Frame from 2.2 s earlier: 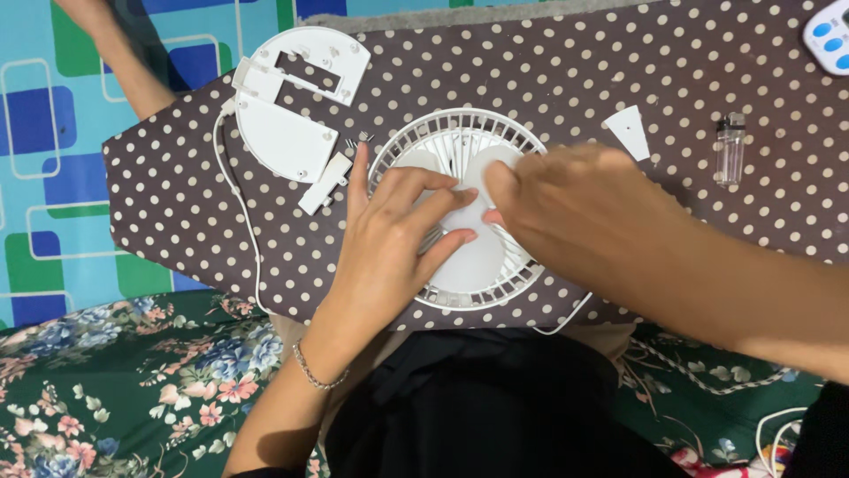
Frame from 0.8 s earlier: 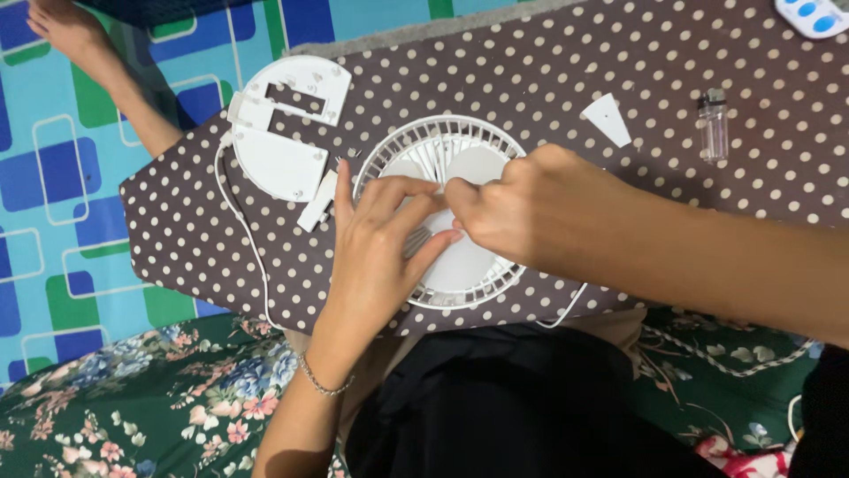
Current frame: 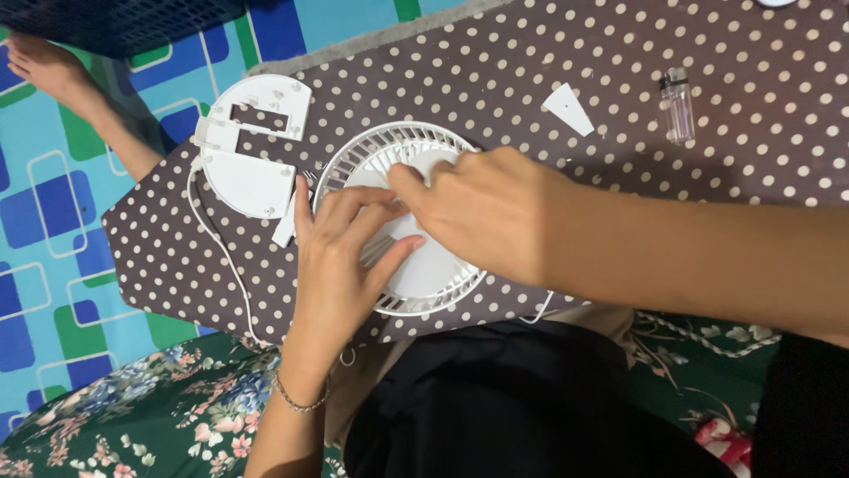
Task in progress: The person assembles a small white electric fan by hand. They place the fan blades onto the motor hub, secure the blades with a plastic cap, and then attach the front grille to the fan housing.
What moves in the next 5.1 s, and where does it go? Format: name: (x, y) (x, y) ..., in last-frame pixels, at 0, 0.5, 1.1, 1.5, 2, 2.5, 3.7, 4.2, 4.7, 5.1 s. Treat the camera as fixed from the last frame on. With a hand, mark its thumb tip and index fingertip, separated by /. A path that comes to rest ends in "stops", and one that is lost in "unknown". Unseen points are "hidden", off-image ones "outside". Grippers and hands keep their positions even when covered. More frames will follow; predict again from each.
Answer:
right hand: (454, 215)/(436, 186) (445, 223)/(425, 195) (447, 231)/(443, 225) (449, 228)/(444, 225) (456, 220)/(421, 191) (470, 225)/(443, 205) (440, 240)/(415, 216) (435, 219)/(426, 194) (445, 244)/(441, 237) (450, 228)/(447, 212)

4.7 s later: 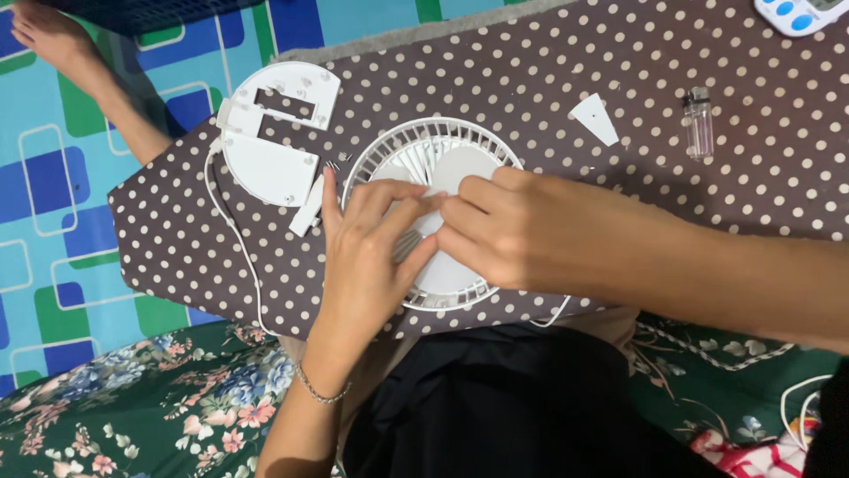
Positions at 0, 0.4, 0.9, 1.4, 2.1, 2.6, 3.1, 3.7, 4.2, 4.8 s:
right hand: (481, 232)/(479, 224) (479, 219)/(478, 204) (511, 222)/(511, 210) (499, 214)/(503, 216) (505, 203)/(499, 192) (486, 217)/(477, 203) (493, 219)/(488, 200) (461, 224)/(484, 200) (493, 205)/(487, 192) (500, 213)/(496, 201)

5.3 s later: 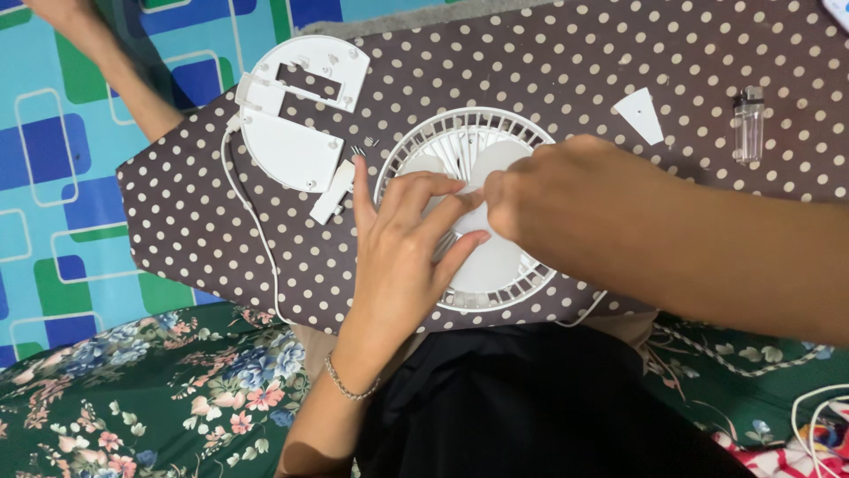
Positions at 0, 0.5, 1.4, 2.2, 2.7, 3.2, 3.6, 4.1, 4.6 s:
small black-handled screwdriver: hidden hidden (504, 195) (437, 198) (508, 213) (473, 219) (479, 211) (484, 190) (605, 136)
white three-blade fan propeller: (474, 215) (473, 220) (427, 234) (433, 244) (435, 248) (439, 238) (441, 231) (410, 249) (434, 237)
left hand: (484, 235)/(478, 198) (484, 239)/(478, 202) (389, 230)/(370, 206) (346, 229)/(330, 213) (345, 172)/(348, 163) (354, 168)/(361, 141) (353, 168)/(342, 158) (410, 242)/(408, 231) (423, 216)/(436, 190)
right hand: (549, 216)/(529, 197) (522, 222)/(536, 216) (514, 208)/(510, 200) (445, 197)/(437, 185) (500, 226)/(501, 214) (487, 222)/(466, 203) (490, 215)/(473, 196) (488, 198)/(482, 190) (609, 148)/(612, 124)

